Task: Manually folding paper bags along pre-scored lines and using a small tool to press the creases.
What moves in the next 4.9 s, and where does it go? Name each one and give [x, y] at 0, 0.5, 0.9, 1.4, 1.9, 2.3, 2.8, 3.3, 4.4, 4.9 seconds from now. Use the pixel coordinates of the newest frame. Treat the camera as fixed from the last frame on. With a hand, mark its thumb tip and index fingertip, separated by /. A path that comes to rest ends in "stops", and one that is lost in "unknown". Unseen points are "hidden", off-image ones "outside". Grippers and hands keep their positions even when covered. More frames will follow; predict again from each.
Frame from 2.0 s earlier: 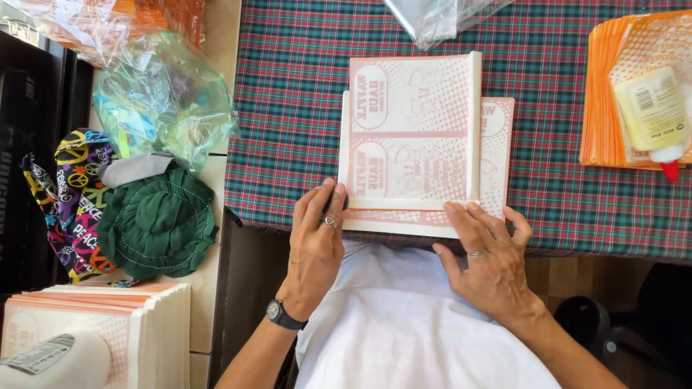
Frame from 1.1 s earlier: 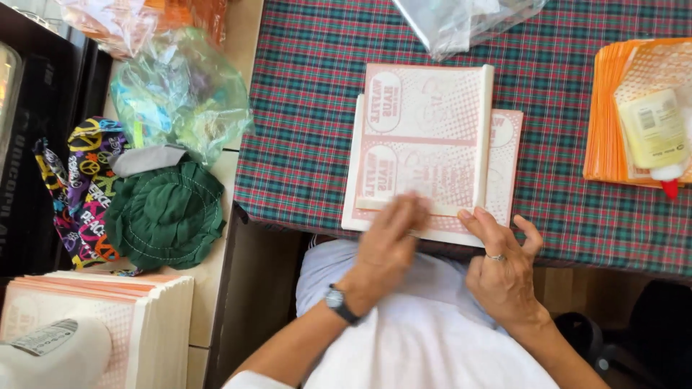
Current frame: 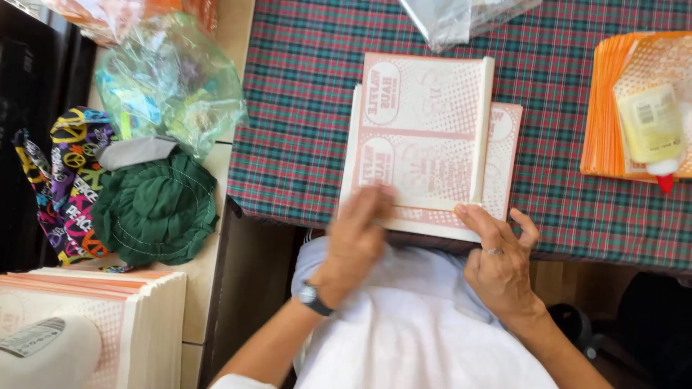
orange and white Waffle Haus paper bag: [423, 133] [425, 134] [426, 135] [424, 134] [408, 151] [409, 154] [401, 169] [417, 230] [384, 244] [394, 245]
round blue creasing cap: hidden [451, 203] [441, 209] [481, 220] [481, 213] [534, 85] [523, 157] stops
left hand: [377, 214]/[389, 201] [434, 221]/[443, 205] [423, 234]/[410, 198] [425, 233]/[409, 199] [442, 246]/[445, 232] [441, 241]/[443, 241] [400, 251]/[438, 243] [422, 204]/[437, 171] [378, 194]/[376, 194] [390, 218]/[389, 197]
right hand: [493, 242]/[468, 205] [449, 243]/[447, 210] [421, 220]/[438, 217] [458, 222]/[465, 218] [456, 212]/[466, 205] [508, 80]/[527, 81] [484, 164]/[472, 187] [451, 216]/[447, 199] [455, 248]/[451, 239] [457, 253]/[476, 236]

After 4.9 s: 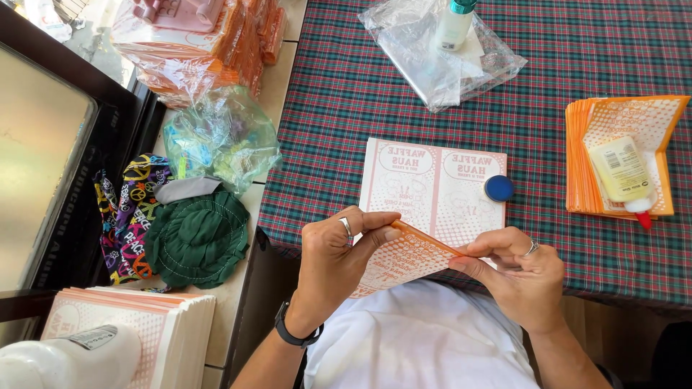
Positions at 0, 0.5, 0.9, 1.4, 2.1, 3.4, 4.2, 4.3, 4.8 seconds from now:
orange and white Waffle Haus paper bag: [400, 257] [411, 251] [458, 162] [432, 196] stops
round blue creasing cap: [498, 188] [498, 188] [498, 188] [498, 188] [498, 188] [485, 239] [458, 162] [444, 206] [481, 242]
left hand: [395, 230]/[395, 214] [399, 224]/[395, 219] [425, 219]/[426, 216] [390, 250]/[406, 246] [411, 243]/[404, 242] [403, 243]/[419, 237] [404, 240]/[418, 209] [406, 241]/[416, 206] [410, 245]/[411, 205]
right hand: [454, 269]/[469, 253] [450, 264]/[456, 245] [498, 227]/[499, 232] [456, 248]/[450, 250] [481, 219]/[480, 216] [473, 248]/[481, 232] [445, 168]/[452, 152] [432, 214]/[438, 200] [467, 253]/[473, 236]

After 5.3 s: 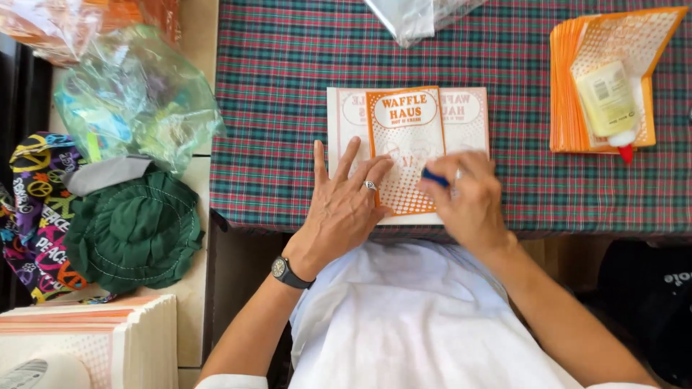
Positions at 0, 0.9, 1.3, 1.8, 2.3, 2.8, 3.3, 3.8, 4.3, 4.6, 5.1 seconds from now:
orange and white Waffle Haus paper bag: [408, 152] [409, 153] [406, 155] [407, 148] [407, 150] [408, 153] [374, 198] [274, 147] [279, 151] stops
round blue creasing cap: [436, 177] [465, 210] [445, 168] [404, 187] [416, 216] [522, 194] stops
left hand: [390, 212]/[389, 162] [391, 214]/[384, 149] [391, 217]/[380, 136] [391, 216]/[378, 119] [396, 219]/[380, 118] [390, 223]/[394, 194] [371, 239]/[377, 236] [249, 108]/[239, 116] [362, 232]/[343, 178] [352, 226]/[334, 167] [347, 228]/[333, 167]
right hand: [417, 183]/[428, 169] [445, 217]/[457, 197] [427, 175]/[436, 158] [388, 197]/[392, 173] [403, 228]/[409, 207] [517, 199]/[514, 179] [416, 253]/[414, 223] [475, 202]/[484, 180] [451, 178]/[469, 105] [406, 154]/[425, 77] [475, 234]/[487, 192]

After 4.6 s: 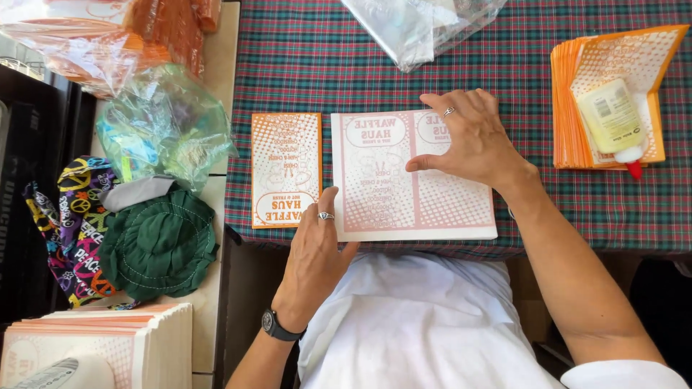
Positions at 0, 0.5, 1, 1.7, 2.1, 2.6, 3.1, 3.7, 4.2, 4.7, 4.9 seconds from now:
left hand: [355, 240]/[337, 184] [350, 242]/[336, 184] [359, 247]/[346, 221] [354, 238]/[344, 223] [351, 237]/[344, 225] [353, 231]/[346, 225] [353, 234]/[347, 225] [356, 242]/[344, 224] [353, 237]/[345, 233] [352, 226]/[343, 228] [353, 220]/[345, 226]
right hand: [406, 171]/[423, 99] [477, 249]/[488, 207] [476, 246]/[486, 226] [475, 244]/[485, 227] [475, 244]/[485, 225] [435, 240]/[441, 230] [435, 226]/[439, 231] [414, 229]/[417, 235] [414, 227]/[416, 234] [414, 222]/[419, 228] [414, 221]/[418, 222]

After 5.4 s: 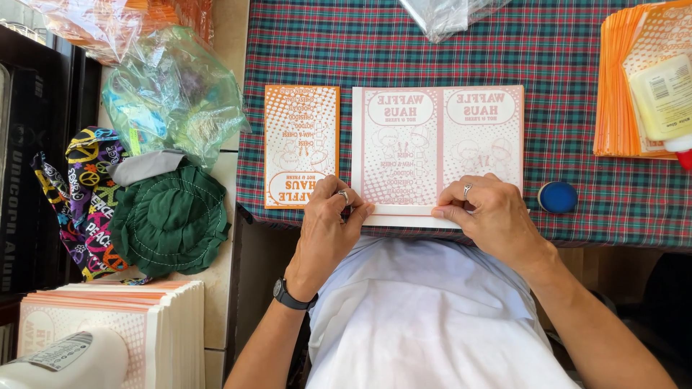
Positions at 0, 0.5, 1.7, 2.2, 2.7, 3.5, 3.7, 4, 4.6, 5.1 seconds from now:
round blue creasing cap: [558, 197] [558, 197] [558, 197] [558, 197] [558, 197] [555, 203] [510, 209] [517, 217] [495, 219] [452, 221]
left hand: [370, 205]/[361, 212] [369, 206]/[356, 205] [428, 264]/[429, 213] [430, 273]/[441, 212] [429, 273]/[442, 212] [421, 269]/[437, 210] [423, 266]/[435, 209] [419, 263]/[434, 211] stops
right hand: [435, 208]/[438, 208] [440, 210]/[441, 209] [458, 211]/[467, 209] [481, 217]/[487, 214] [479, 214]/[492, 210] [542, 214]/[554, 199] [493, 226]/[501, 214] [497, 229]/[503, 214] [471, 230]/[474, 223] [431, 233]/[437, 229]

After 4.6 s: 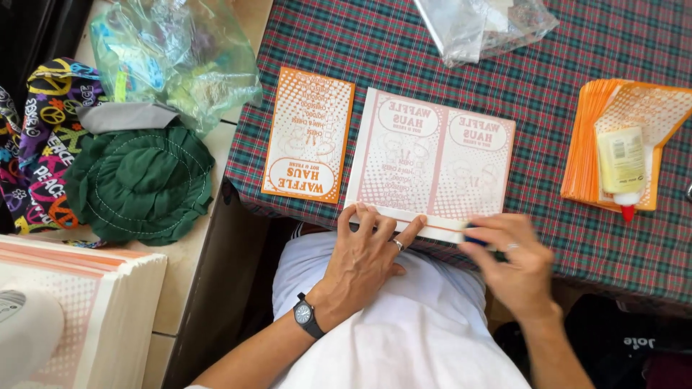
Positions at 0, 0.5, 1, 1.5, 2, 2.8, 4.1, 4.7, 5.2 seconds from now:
round blue creasing cap: [476, 237] [439, 232] [405, 223] [387, 210] [387, 213] [394, 219] [311, 178] stops
pale pink printed Waffle Haus paper sheet: [435, 165] [433, 165] [434, 167] [433, 164] [436, 168] [436, 168] [446, 169] [432, 163] [440, 144]
left hand: [401, 269]/[423, 215] [400, 267]/[424, 219] [390, 244]/[399, 206] [400, 247]/[401, 205] [393, 231]/[389, 215] [405, 228]/[399, 213] [362, 203]/[346, 219] [393, 227]/[401, 218] [427, 220]/[426, 229]
right hand: [459, 242]/[464, 234] [423, 238]/[430, 235] [392, 231]/[405, 221] [387, 229]/[408, 197] [414, 229]/[414, 229] [413, 229]/[413, 227] [407, 216]/[410, 217] [460, 206]/[458, 209] [487, 224]/[484, 224]

